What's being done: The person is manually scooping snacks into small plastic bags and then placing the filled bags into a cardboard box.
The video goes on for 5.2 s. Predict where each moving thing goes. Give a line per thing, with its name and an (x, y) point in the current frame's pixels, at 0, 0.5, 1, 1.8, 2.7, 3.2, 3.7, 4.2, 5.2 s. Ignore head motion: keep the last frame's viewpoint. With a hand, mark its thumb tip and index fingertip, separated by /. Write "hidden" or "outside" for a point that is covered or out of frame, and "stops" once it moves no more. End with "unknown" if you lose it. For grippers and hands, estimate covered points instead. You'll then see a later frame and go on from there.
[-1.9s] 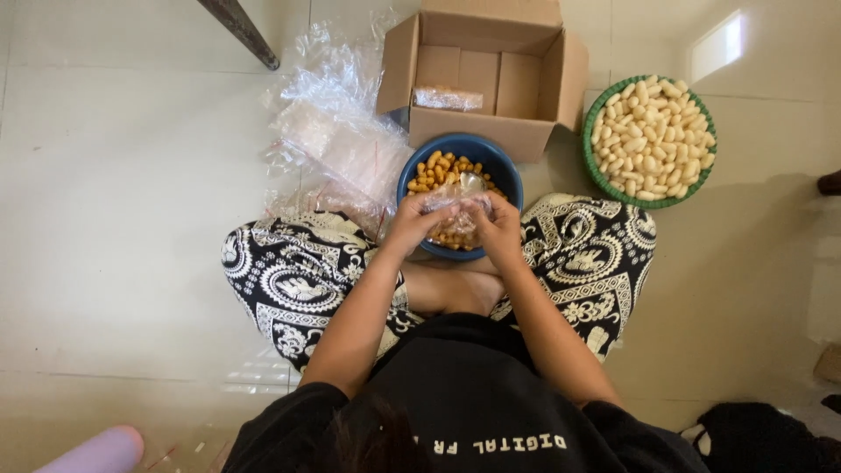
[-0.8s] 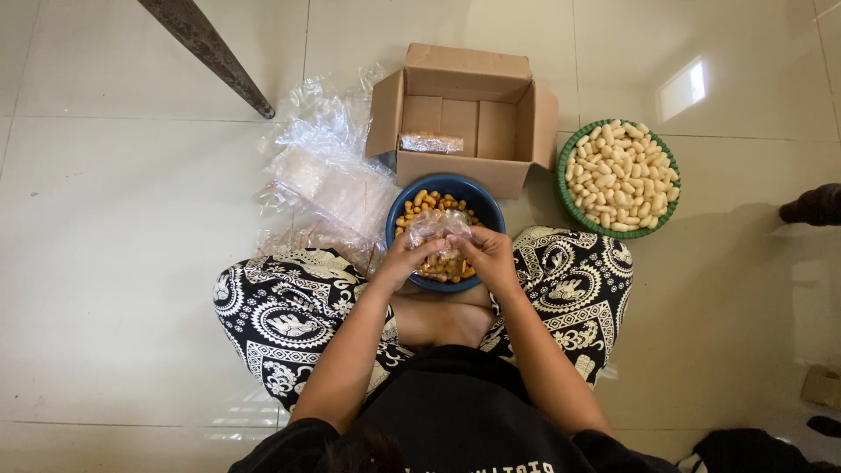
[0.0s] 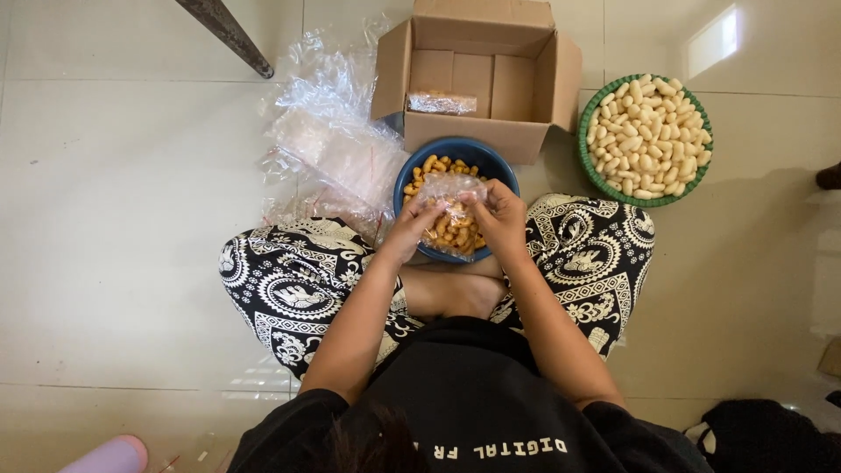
left hand: (441, 209)/(443, 195) (439, 205)/(438, 193) (440, 205)/(441, 198) (441, 199)/(442, 192) (457, 204)/(448, 169) (457, 205)/(453, 182) (464, 204)/(463, 187) (443, 210)/(453, 201) (433, 213)/(432, 186)
right hand: (464, 197)/(473, 202) (451, 212)/(460, 195) (470, 199)/(467, 205) (472, 193)/(473, 190) (465, 199)/(452, 180) (485, 182)/(483, 147) (505, 142)/(509, 153) (473, 212)/(470, 195) (445, 206)/(466, 164)

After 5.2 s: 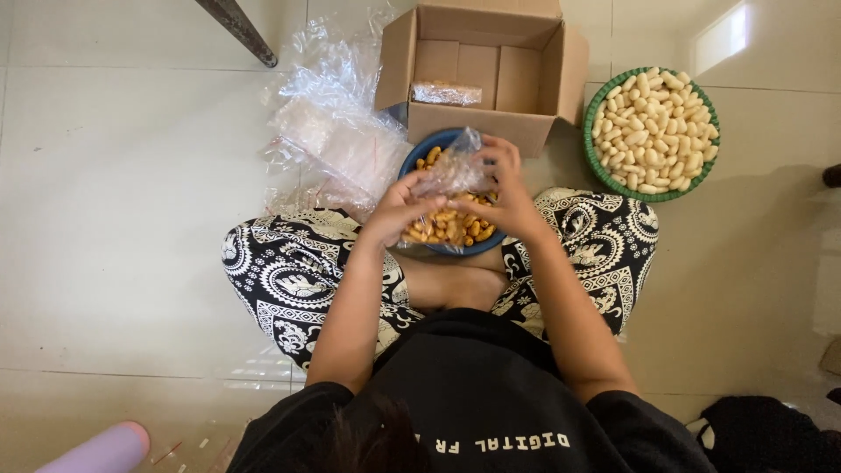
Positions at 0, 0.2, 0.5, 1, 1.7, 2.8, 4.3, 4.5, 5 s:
clear plastic bag of orange snacks: (453, 192) (454, 208) (455, 209) (460, 215) (458, 202) (469, 212) (458, 168) (462, 169) (475, 170)
left hand: (439, 206)/(439, 178) (451, 225)/(453, 192) (448, 234)/(453, 194) (451, 241)/(459, 196) (442, 232)/(446, 180) (427, 184)/(426, 181) (421, 160)/(434, 169) (421, 161)/(434, 166) (441, 191)/(437, 165)
right hand: (451, 199)/(474, 157) (505, 149)/(497, 150) (513, 128)/(527, 124) (502, 150)/(503, 158) (483, 164)/(486, 172) (480, 191)/(481, 188) (469, 178)/(478, 177) (454, 202)/(460, 189) (470, 180)/(475, 174)

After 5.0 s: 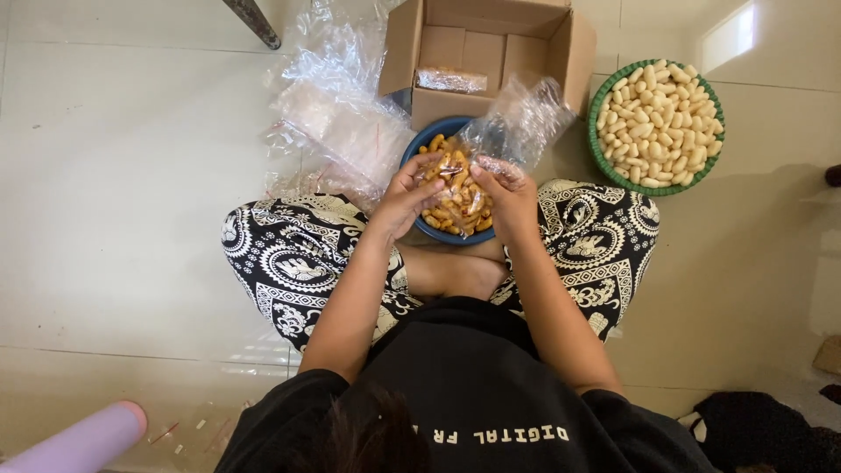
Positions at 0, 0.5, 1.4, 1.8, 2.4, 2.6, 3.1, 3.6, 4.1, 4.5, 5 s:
clear plastic bag of orange snacks: (478, 160) (452, 168) (440, 166) (439, 158) (439, 165) (437, 170) (432, 164) (432, 166) (432, 163) (436, 174) (394, 150)
metal spoon: (507, 205) (507, 205) (502, 195) (499, 191) (504, 163) (495, 163) (495, 167) (489, 168) (560, 144) (534, 152) (503, 161)
left hand: (444, 181)/(439, 155) (416, 159)/(406, 134) (442, 191)/(422, 121) (429, 188)/(420, 131) (415, 186)/(422, 147) (422, 189)/(422, 147) (421, 188)/(419, 147) (426, 185)/(418, 148) (425, 185)/(418, 145) (437, 194)/(424, 151) (396, 135)/(389, 125)
right hand: (473, 171)/(478, 165) (524, 144)/(535, 144) (471, 162)/(462, 158) (501, 194)/(526, 180) (507, 157)/(507, 157) (508, 152)/(496, 158) (501, 155)/(481, 167) (507, 154)/(483, 163) (596, 125)/(557, 137) (464, 171)/(451, 175) (526, 157)/(512, 159)

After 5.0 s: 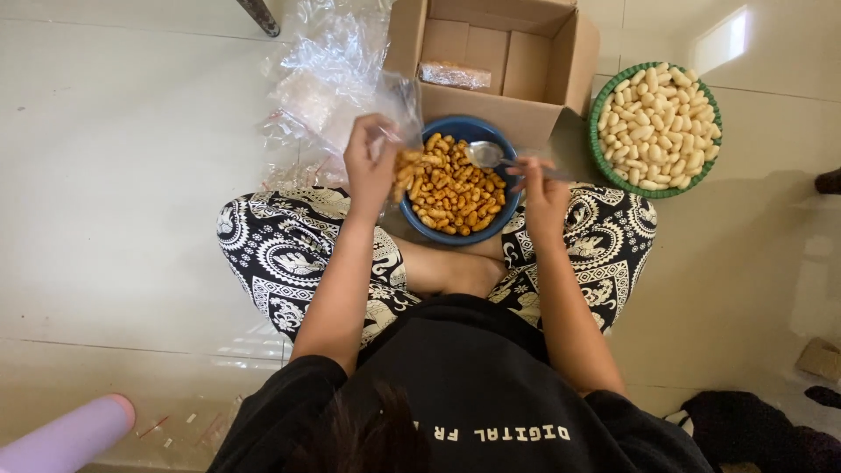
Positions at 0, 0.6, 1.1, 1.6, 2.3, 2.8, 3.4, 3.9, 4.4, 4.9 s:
clear plastic bag of orange snacks: (402, 147) (453, 148) (491, 138) (488, 142) (493, 157) (499, 149) (503, 151) (505, 148) (495, 143) (478, 152)
left hand: (405, 132)/(398, 122) (446, 107)/(467, 100) (476, 166)/(472, 150) (470, 150)/(471, 149) (476, 169)/(475, 149) (470, 147)/(478, 140) (472, 148)/(476, 145) (494, 182)/(490, 157) (463, 132)/(477, 137) (473, 171)/(470, 164)
right hand: (532, 160)/(517, 161) (469, 206)/(465, 168) (487, 153)/(486, 149) (490, 131)/(490, 131) (494, 139)/(498, 137) (477, 151)/(493, 134) (485, 137)/(493, 138) (487, 144)/(507, 126) (480, 157)/(505, 128) (470, 162)/(478, 139)

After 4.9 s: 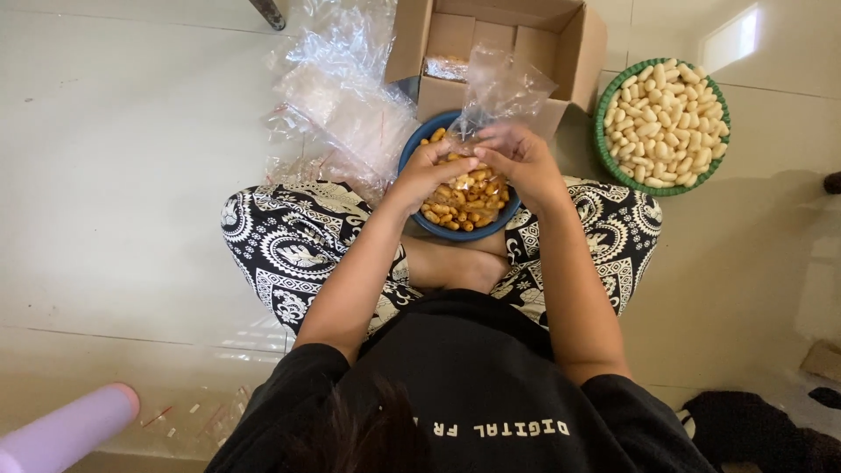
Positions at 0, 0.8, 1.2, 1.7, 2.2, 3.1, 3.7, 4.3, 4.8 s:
clear plastic bag of orange snacks: (481, 145) (478, 142) (472, 134) (478, 143) (486, 130) (480, 168) (462, 180) (470, 176) (455, 186)
left hand: (476, 163)/(472, 157) (482, 177)/(468, 159) (474, 156)/(465, 147) (484, 146)/(474, 160) (479, 162)/(470, 148) (475, 193)/(489, 158) (451, 206)/(473, 167) (460, 191)/(468, 169) (453, 191)/(461, 180)
right hand: (473, 154)/(482, 131) (477, 151)/(489, 139) (480, 160)/(487, 138) (491, 148)/(497, 144) (497, 140)/(510, 132) (545, 99)/(553, 108) (665, 68)/(651, 84) (518, 111)/(528, 104) (583, 27)/(570, 31)

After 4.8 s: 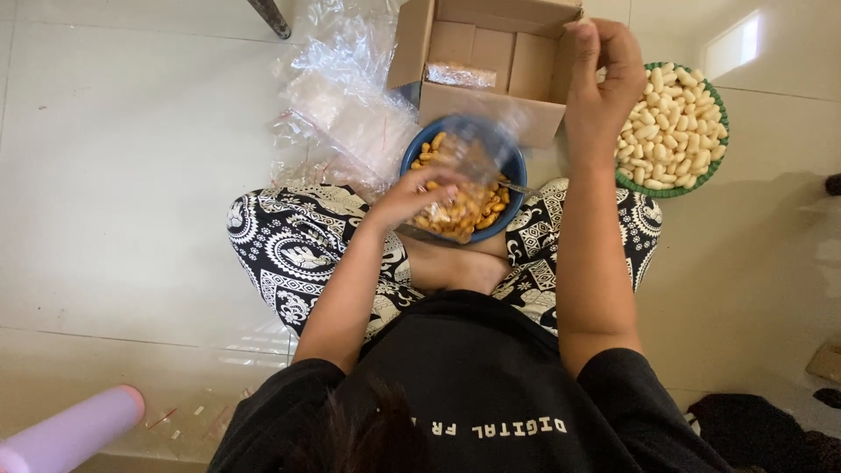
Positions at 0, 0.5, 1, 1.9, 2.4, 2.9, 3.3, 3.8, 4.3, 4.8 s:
clear plastic bag of orange snacks: (457, 187) (464, 147) (466, 148) (472, 140) (469, 138) (482, 121) (482, 131) (487, 142) (480, 135) (460, 141)
left hand: (454, 191)/(463, 180) (452, 168)/(453, 155) (454, 143)/(452, 152) (482, 137)/(467, 117) (453, 141)/(453, 142) (448, 157)/(454, 161) (454, 178)/(458, 179) (454, 175)/(445, 196) (465, 196)/(457, 197) (462, 193)/(466, 186)
right hand: (581, 27)/(569, 31) (474, 148)/(474, 152) (480, 152)/(477, 162) (494, 145)/(490, 149) (484, 154)/(486, 153) (501, 162)/(495, 165) (505, 176)/(512, 182) (506, 174)/(508, 182) (526, 172)/(512, 176) (461, 196)/(466, 194)

